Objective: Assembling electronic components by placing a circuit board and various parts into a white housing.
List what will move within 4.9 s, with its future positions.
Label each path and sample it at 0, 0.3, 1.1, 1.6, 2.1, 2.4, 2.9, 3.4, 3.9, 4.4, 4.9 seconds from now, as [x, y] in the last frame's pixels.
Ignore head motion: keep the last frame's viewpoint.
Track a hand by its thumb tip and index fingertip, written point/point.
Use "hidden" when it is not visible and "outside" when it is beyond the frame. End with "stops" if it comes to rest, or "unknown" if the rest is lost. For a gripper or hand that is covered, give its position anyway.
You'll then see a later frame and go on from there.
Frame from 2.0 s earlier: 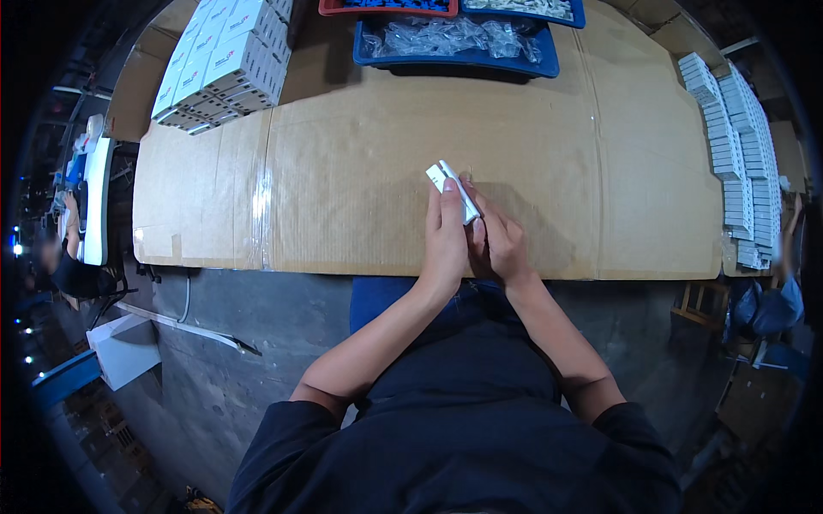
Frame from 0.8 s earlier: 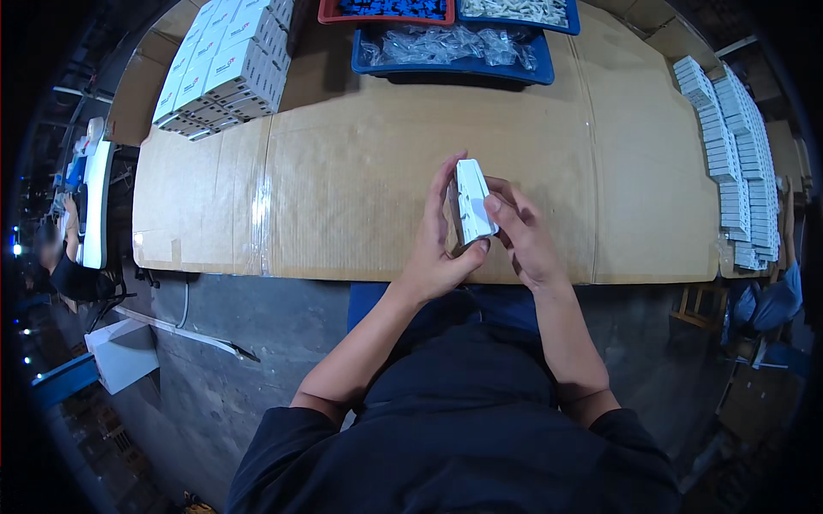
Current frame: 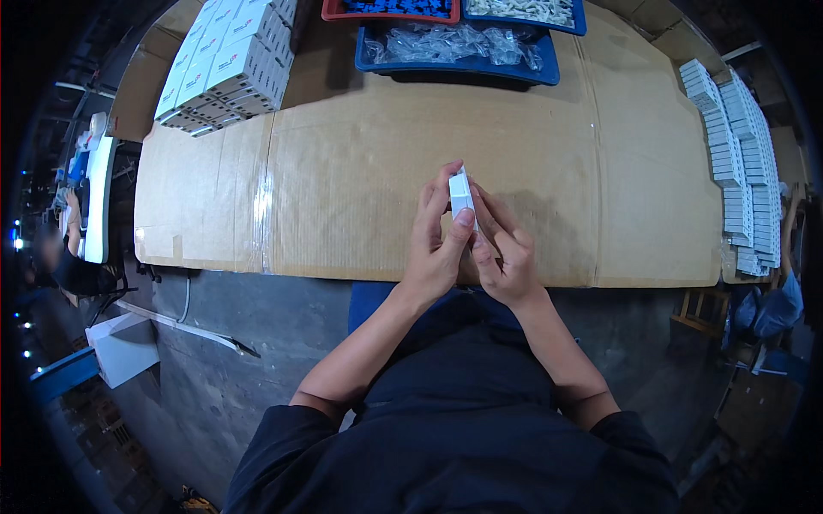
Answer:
white switch housing base: [459, 197] [454, 196] [481, 227] [478, 215] [454, 212] [451, 214] [429, 193] [471, 209] [466, 196] [444, 187] [443, 196]
white square cover plate: [471, 199] [465, 198] [492, 230] [493, 216] [467, 209] [470, 215] [447, 197] [492, 219] [482, 201] [462, 190] [458, 198]
left hand: [467, 210]/[462, 173] [460, 210]/[452, 171] [505, 270]/[487, 186] [496, 260]/[464, 170] [483, 251]/[446, 173] [467, 242]/[447, 179] [427, 200]/[432, 159] [464, 207]/[499, 213] [489, 217]/[461, 172] [450, 192]/[457, 178] [448, 198]/[469, 197]
right hand: [470, 236]/[470, 192] [470, 232]/[468, 188] [505, 204]/[447, 213] [506, 200]/[472, 191] [470, 215]/[456, 192] [468, 222]/[454, 202] [452, 248]/[466, 189] [473, 266]/[494, 189] [524, 208]/[480, 171] [473, 223]/[474, 191] [474, 223]/[476, 199]

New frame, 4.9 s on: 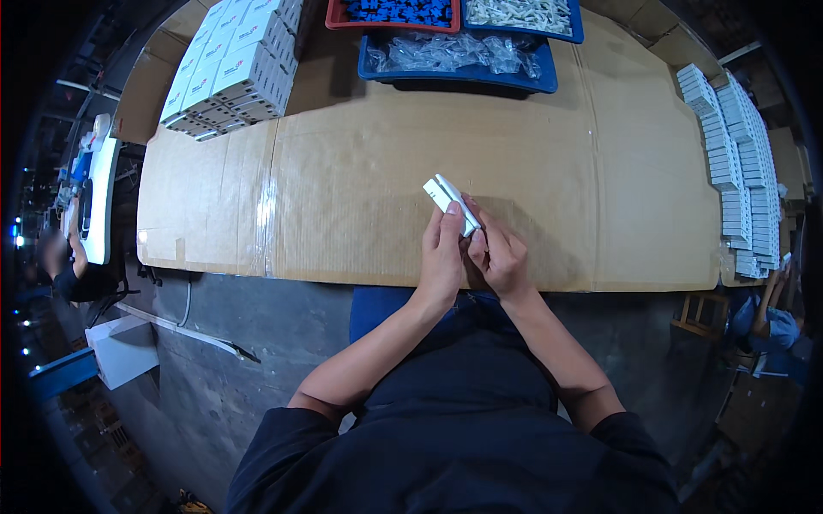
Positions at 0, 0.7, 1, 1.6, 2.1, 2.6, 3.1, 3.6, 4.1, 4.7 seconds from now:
white switch housing base: [444, 202] [469, 205] [456, 196] [448, 202] [448, 219] [456, 222] [446, 224] [443, 226] [454, 209] [472, 231]
white square cover plate: [459, 204] [485, 201] [466, 199] [463, 206] [465, 224] [468, 226] [458, 219] [457, 219] [467, 208] [491, 241]
left hand: [449, 204]/[469, 204] [484, 243]/[447, 167] [463, 206]/[447, 170] [454, 217]/[445, 181] [456, 246]/[446, 172] [463, 256]/[446, 184] [460, 253]/[439, 181] [446, 247]/[441, 192] [468, 246]/[439, 169] [463, 216]/[502, 218]
right hand: [474, 229]/[476, 205] [488, 206]/[469, 195] [465, 228]/[467, 192] [468, 236]/[467, 195] [486, 213]/[456, 214] [485, 208]/[458, 207] [446, 233]/[449, 199] [452, 236]/[445, 206] [468, 229]/[464, 192] [467, 285]/[494, 204]

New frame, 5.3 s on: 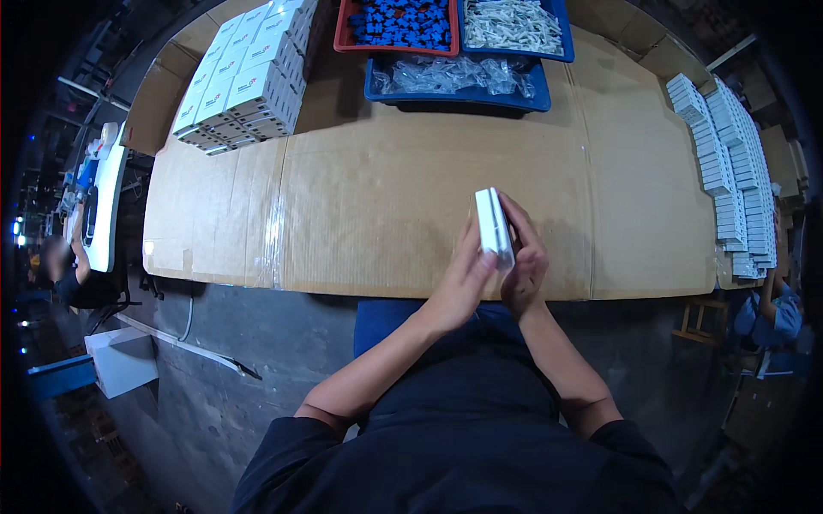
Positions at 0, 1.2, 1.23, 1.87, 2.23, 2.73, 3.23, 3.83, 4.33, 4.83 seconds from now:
white switch housing base: [487, 225] [446, 220] [447, 220] [476, 221] [457, 213] [454, 217] [467, 233] [469, 238] [453, 234] [449, 231]
white square cover plate: [502, 227] [461, 221] [463, 221] [490, 217] [467, 216] [466, 218] [480, 239] [479, 238] [464, 231] [464, 229]
left hand: [484, 240]/[490, 215] [448, 217]/[474, 233] [447, 218]/[474, 231] [487, 261]/[461, 184] [465, 220]/[455, 190] [460, 229]/[455, 196] [478, 256]/[461, 194] [480, 275]/[455, 200] [466, 257]/[443, 197] [452, 248]/[444, 201]
right hand: [524, 258]/[498, 200] [476, 246]/[472, 216] [476, 246]/[472, 216] [492, 219]/[477, 200] [468, 244]/[469, 205] [471, 250]/[469, 209] [497, 224]/[468, 220] [491, 226]/[469, 227] [459, 249]/[455, 219] [465, 242]/[454, 217]

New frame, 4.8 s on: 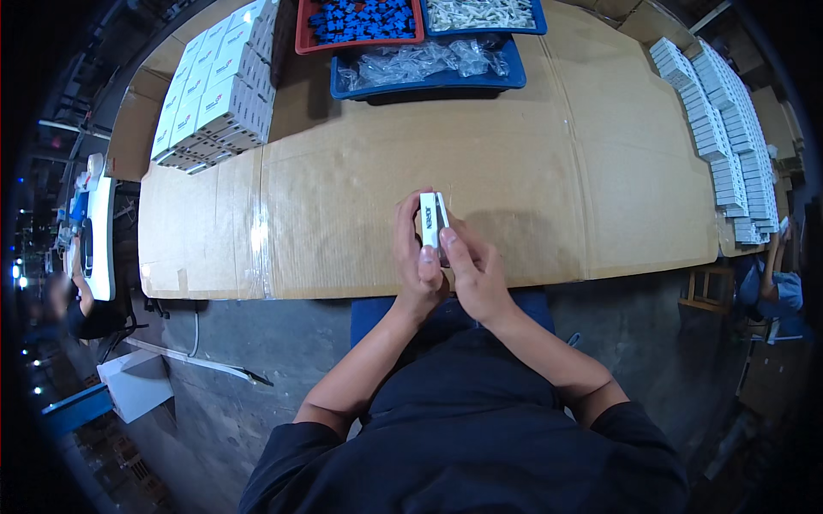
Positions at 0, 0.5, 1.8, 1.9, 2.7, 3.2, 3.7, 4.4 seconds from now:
white switch housing base: [428, 225] [436, 221] [451, 213] [449, 219] [428, 232] [408, 220] [440, 224] [430, 220]
white square cover plate: [444, 221] [456, 222] [463, 209] [460, 217] [443, 228] [422, 214] [458, 229] [428, 208]
left hand: [431, 244]/[422, 194] [425, 205]/[457, 195] [470, 249]/[417, 173] [476, 260]/[425, 177] [430, 254]/[420, 199] [385, 208]/[417, 178] [431, 212]/[469, 211] [410, 204]/[436, 187]
right hand: [445, 235]/[434, 210] [448, 265]/[469, 200] [476, 202]/[457, 193] [465, 206]/[453, 192] [447, 228]/[430, 207] [441, 259]/[442, 201] [448, 262]/[452, 205] [485, 196]/[464, 194]

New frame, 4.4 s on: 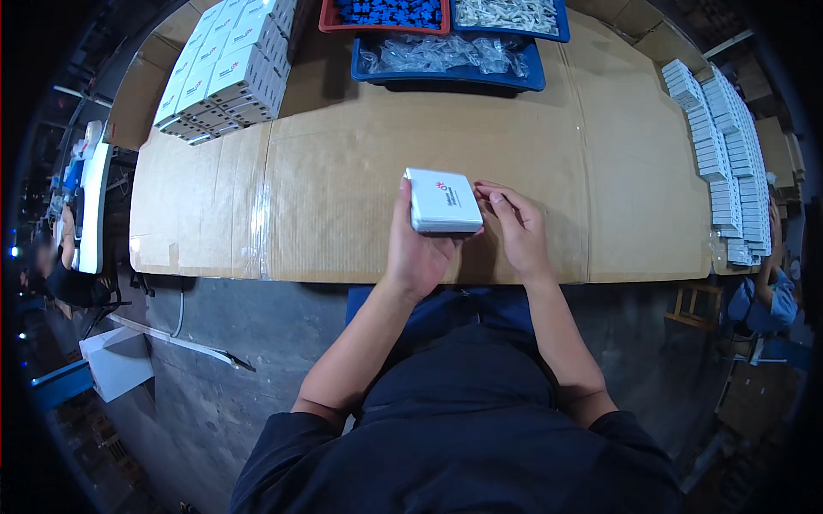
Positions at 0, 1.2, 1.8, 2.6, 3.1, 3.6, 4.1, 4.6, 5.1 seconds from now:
white switch housing base: [442, 209] [434, 216] [448, 224] [436, 185] [431, 203] [426, 174] stops
white square cover plate: [442, 198] [451, 213] [469, 225] [507, 174] [503, 203] [502, 168] stops
small clear plastic parts bag: hidden hidden hidden hidden hidden hidden [520, 62] [497, 139] [475, 165]
left hand: [425, 192]/[450, 178] [441, 238]/[428, 184] [424, 194]/[467, 189] [420, 185]/[415, 158] [443, 260]/[440, 221] [446, 226]/[432, 189] [434, 225]/[427, 195] [488, 168]/[494, 156] [475, 176]/[477, 183]
right hand: [499, 191]/[477, 187] [451, 221]/[438, 200] [452, 263]/[467, 196] [483, 195]/[504, 174] [494, 247]/[499, 219] [523, 133]/[525, 126] [529, 74]/[537, 69] [520, 157]/[512, 159] [488, 177]/[482, 175]

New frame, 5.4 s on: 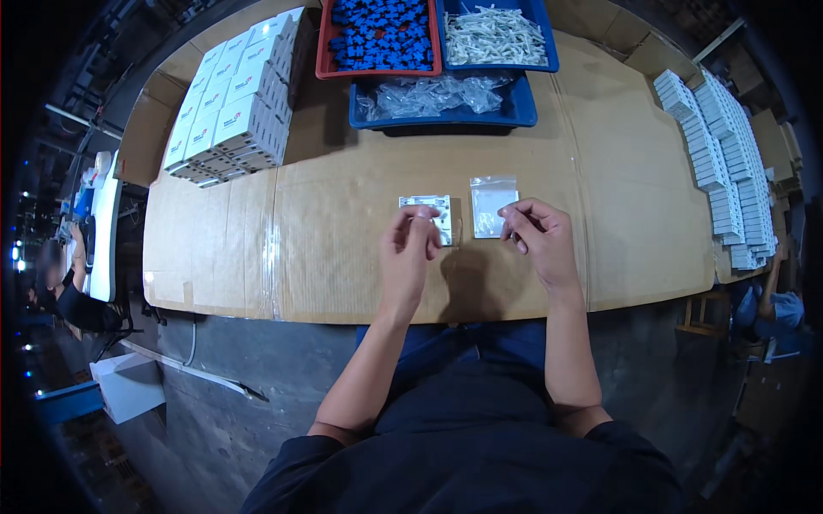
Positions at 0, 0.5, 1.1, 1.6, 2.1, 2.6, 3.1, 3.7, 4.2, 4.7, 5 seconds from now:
small clear plastic parts bag: [494, 203] [443, 220] [443, 216] [475, 217] [445, 217] [440, 216] [449, 216] [458, 229] [457, 243] [462, 254] [458, 253]
left hand: [434, 212]/[439, 212] [416, 204]/[430, 200] [412, 208]/[423, 202] [444, 228]/[448, 224] [441, 226]/[449, 224] [452, 230]/[451, 227] [439, 221]/[451, 233] [433, 226]/[437, 220] [456, 264]/[458, 212] [465, 273]/[465, 234] [472, 269]/[468, 225]
right hand: [505, 213]/[499, 217] [477, 227]/[472, 233] [464, 221]/[447, 227] [495, 208]/[497, 210] [452, 242]/[456, 219] [463, 238]/[457, 223] [472, 233]/[470, 214] [477, 231]/[477, 225] [477, 234]/[477, 228] [481, 243]/[481, 231] [477, 254]/[475, 249]

